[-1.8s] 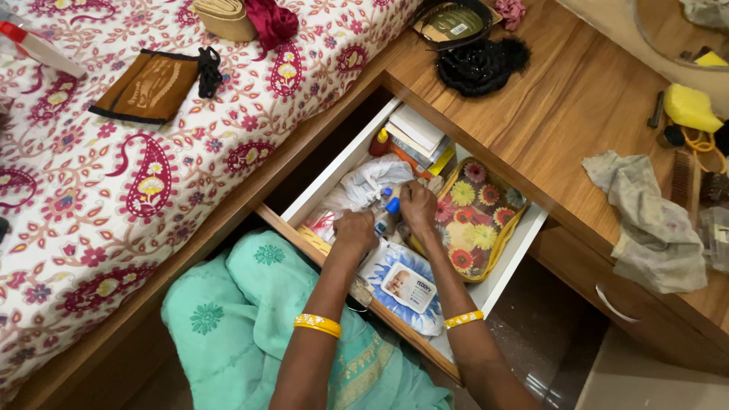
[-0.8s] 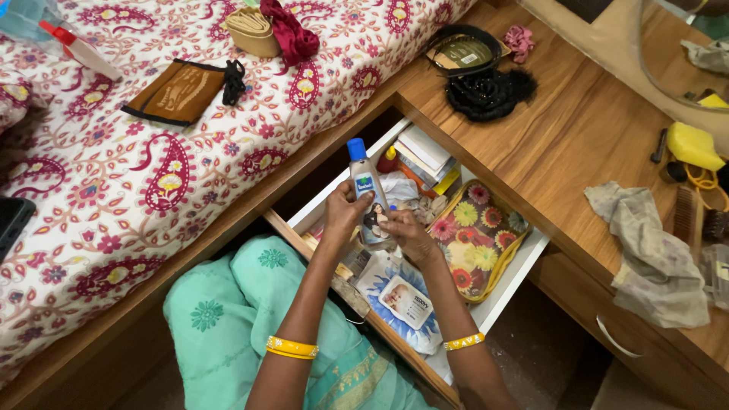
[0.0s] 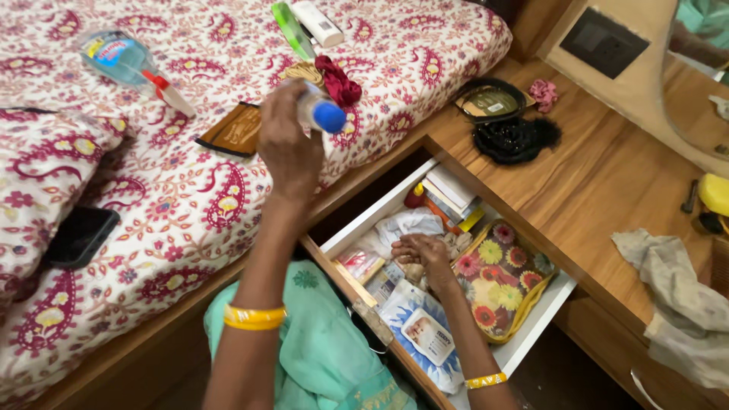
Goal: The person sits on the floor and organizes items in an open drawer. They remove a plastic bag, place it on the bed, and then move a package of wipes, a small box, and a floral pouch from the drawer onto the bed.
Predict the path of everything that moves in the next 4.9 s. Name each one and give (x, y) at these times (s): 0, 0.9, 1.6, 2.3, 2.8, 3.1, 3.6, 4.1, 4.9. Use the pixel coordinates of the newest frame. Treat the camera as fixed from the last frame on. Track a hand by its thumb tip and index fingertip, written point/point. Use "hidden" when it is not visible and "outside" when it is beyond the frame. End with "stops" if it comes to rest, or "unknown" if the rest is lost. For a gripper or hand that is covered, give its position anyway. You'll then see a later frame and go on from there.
clear oil bottle with blue cap: (312, 108) (282, 101) stops
translucent plastic bag with pink and yellow packets: (359, 264) (359, 264) (365, 260) (376, 263) (385, 263) (385, 256) (381, 240) stops
left hand: (321, 104)/(301, 88) (334, 174)/(341, 153) (359, 240)/(361, 226) (361, 243)/(362, 232) (373, 241)/(372, 232) (386, 246)/(383, 230) (381, 249)/(378, 235) stops
right hand: (414, 237)/(402, 239) (415, 245)/(410, 242) (386, 257)/(382, 259) (397, 261)/(397, 261) (412, 271)/(411, 266) (407, 279)/(403, 272) (412, 255)/(403, 253) (400, 275)/(395, 265) (415, 270)/(401, 262)

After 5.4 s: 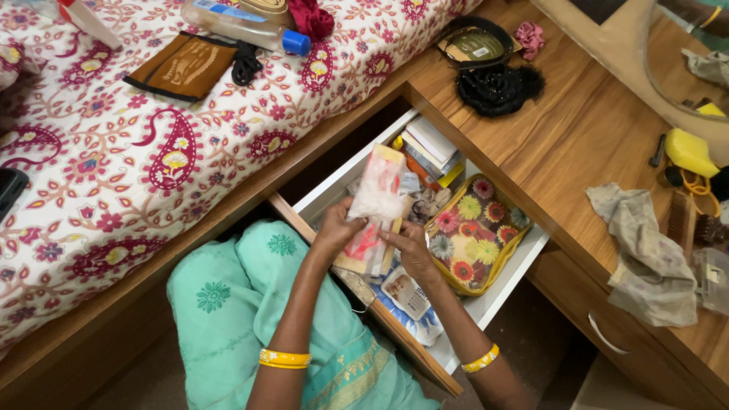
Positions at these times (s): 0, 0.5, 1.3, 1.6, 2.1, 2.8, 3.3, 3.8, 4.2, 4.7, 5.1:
translucent plastic bag with pink and yellow packets: (374, 211) (377, 211) (372, 205) (375, 203) (362, 228) (371, 234) (373, 234) (381, 225) (383, 224) (380, 223) (378, 227)
left hand: (370, 220)/(370, 204) (368, 225)/(370, 210) (359, 217)/(363, 201) (362, 219)/(366, 200) (359, 210)/(366, 197) (371, 228)/(372, 207) (379, 228)/(373, 209) (371, 211)/(376, 204) (378, 225)/(377, 212) stops
right hand: (384, 234)/(380, 226) (395, 232)/(386, 225) (392, 234)/(382, 226) (385, 237)/(385, 221) (396, 229)/(395, 213) (394, 227)/(388, 221) (399, 226)/(391, 217) (400, 231)/(391, 229) (407, 231)/(398, 224) (391, 232)/(388, 225) (393, 231)/(387, 226)

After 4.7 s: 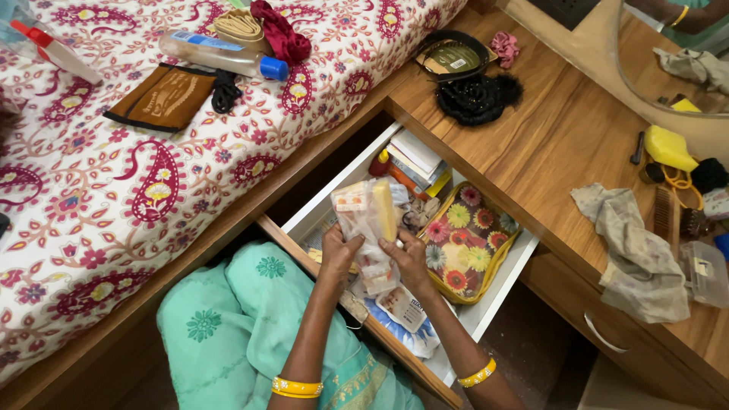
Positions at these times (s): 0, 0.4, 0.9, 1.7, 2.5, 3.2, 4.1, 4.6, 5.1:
translucent plastic bag with pink and yellow packets: (370, 233) (368, 237) (362, 235) (356, 210) (364, 197) (370, 190) (381, 197) (375, 193) (366, 197)
left hand: (363, 237)/(364, 223) (364, 233)/(361, 222) (360, 230)/(355, 218) (328, 220)/(345, 210) (352, 231)/(349, 221) (361, 234)/(357, 224) (356, 232)/(351, 224) (356, 233)/(353, 225) (350, 228)/(349, 228)
right hand: (381, 242)/(378, 235) (383, 240)/(377, 236) (381, 240)/(375, 237) (381, 219)/(382, 203) (382, 230)/(381, 220) (386, 219)/(379, 213) (395, 225)/(394, 219) (382, 223)/(381, 216) (392, 210)/(378, 208)

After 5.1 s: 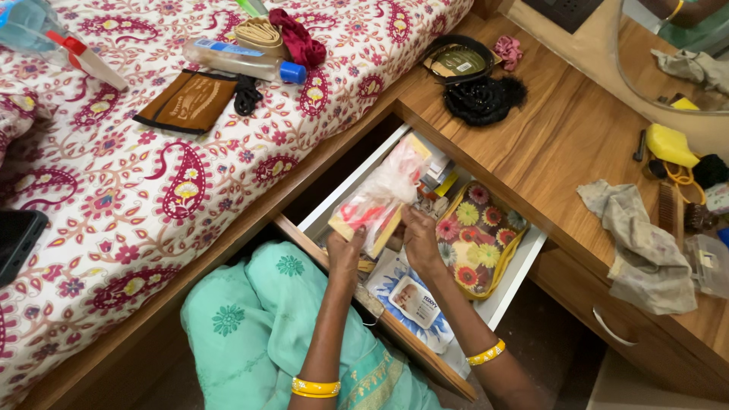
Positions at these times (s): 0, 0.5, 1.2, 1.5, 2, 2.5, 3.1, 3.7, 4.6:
translucent plastic bag with pink and yellow packets: (380, 196) (382, 195) (371, 209) (373, 228) (375, 235) (372, 237) (378, 236) (382, 230) (375, 237)
left hand: (365, 227)/(364, 227) (364, 229)/(361, 221) (388, 232)/(368, 206) (374, 233)/(366, 221) (366, 228)/(358, 224) (364, 230)/(360, 225) (373, 237)/(367, 230) (370, 234)/(367, 226) (361, 228)/(358, 227)
right hand: (407, 208)/(393, 207) (421, 204)/(423, 187) (391, 217)/(387, 213) (386, 226)/(383, 219) (391, 218)/(386, 212) (379, 235)/(375, 226) (387, 230)/(384, 224) (375, 239)/(378, 234) (382, 238)/(386, 236)

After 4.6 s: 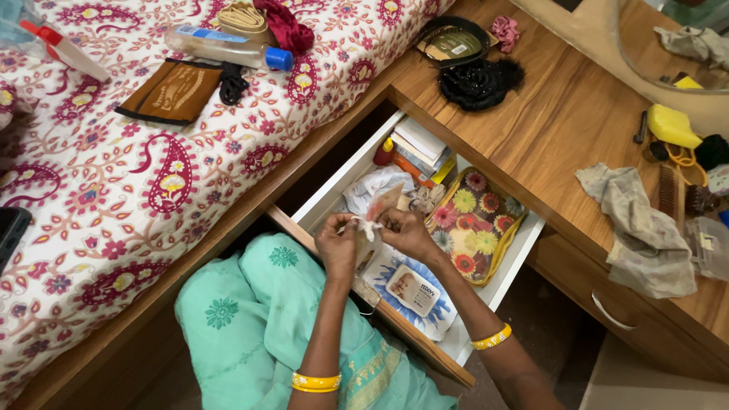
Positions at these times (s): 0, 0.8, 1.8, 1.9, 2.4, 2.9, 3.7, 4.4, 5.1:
translucent plastic bag with pink and yellow packets: (371, 228) (378, 223) (376, 216) (376, 217) (375, 214) (371, 213) (379, 220) (379, 216) (370, 225)
left hand: (357, 219)/(354, 218) (374, 229)/(371, 221) (367, 229)/(365, 224) (366, 230)/(366, 224) (367, 232)/(366, 228) (366, 230)/(367, 227) (368, 225)/(367, 226) (363, 231)/(365, 212) (355, 229)/(357, 218)
right hand: (379, 229)/(382, 227) (386, 229)/(384, 224) (386, 225)/(382, 216) (382, 228)/(379, 223) (378, 224)/(379, 222) (381, 219)/(378, 213) (379, 231)/(381, 227) (396, 216)/(386, 218) (372, 228)/(375, 218)

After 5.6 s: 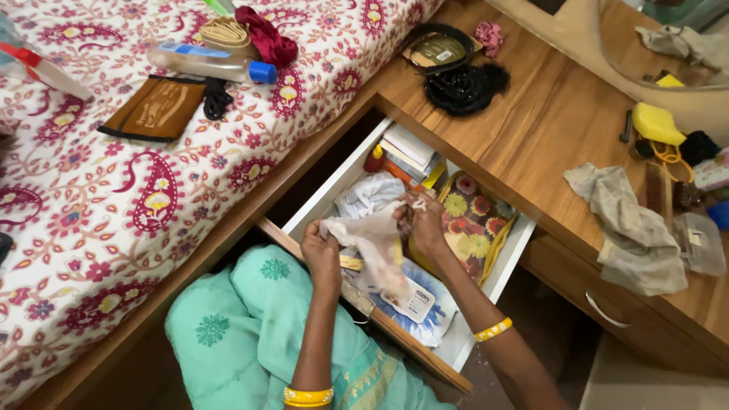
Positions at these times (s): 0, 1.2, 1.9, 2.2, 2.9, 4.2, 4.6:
translucent plastic bag with pink and yellow packets: (374, 245) (369, 202) (364, 222) (361, 228) (359, 228) (363, 231) (363, 239)
left hand: (335, 233)/(332, 222) (362, 228)/(366, 211) (346, 241)/(346, 234) (346, 247)/(353, 239) (351, 228)/(346, 224) (336, 219)/(341, 221) (329, 218)/(331, 216)
right hand: (410, 195)/(402, 199) (442, 138)/(415, 142) (403, 209)/(400, 198) (368, 228)/(367, 218) (360, 235)/(358, 229) (365, 234)/(364, 232) (389, 214)/(392, 221)

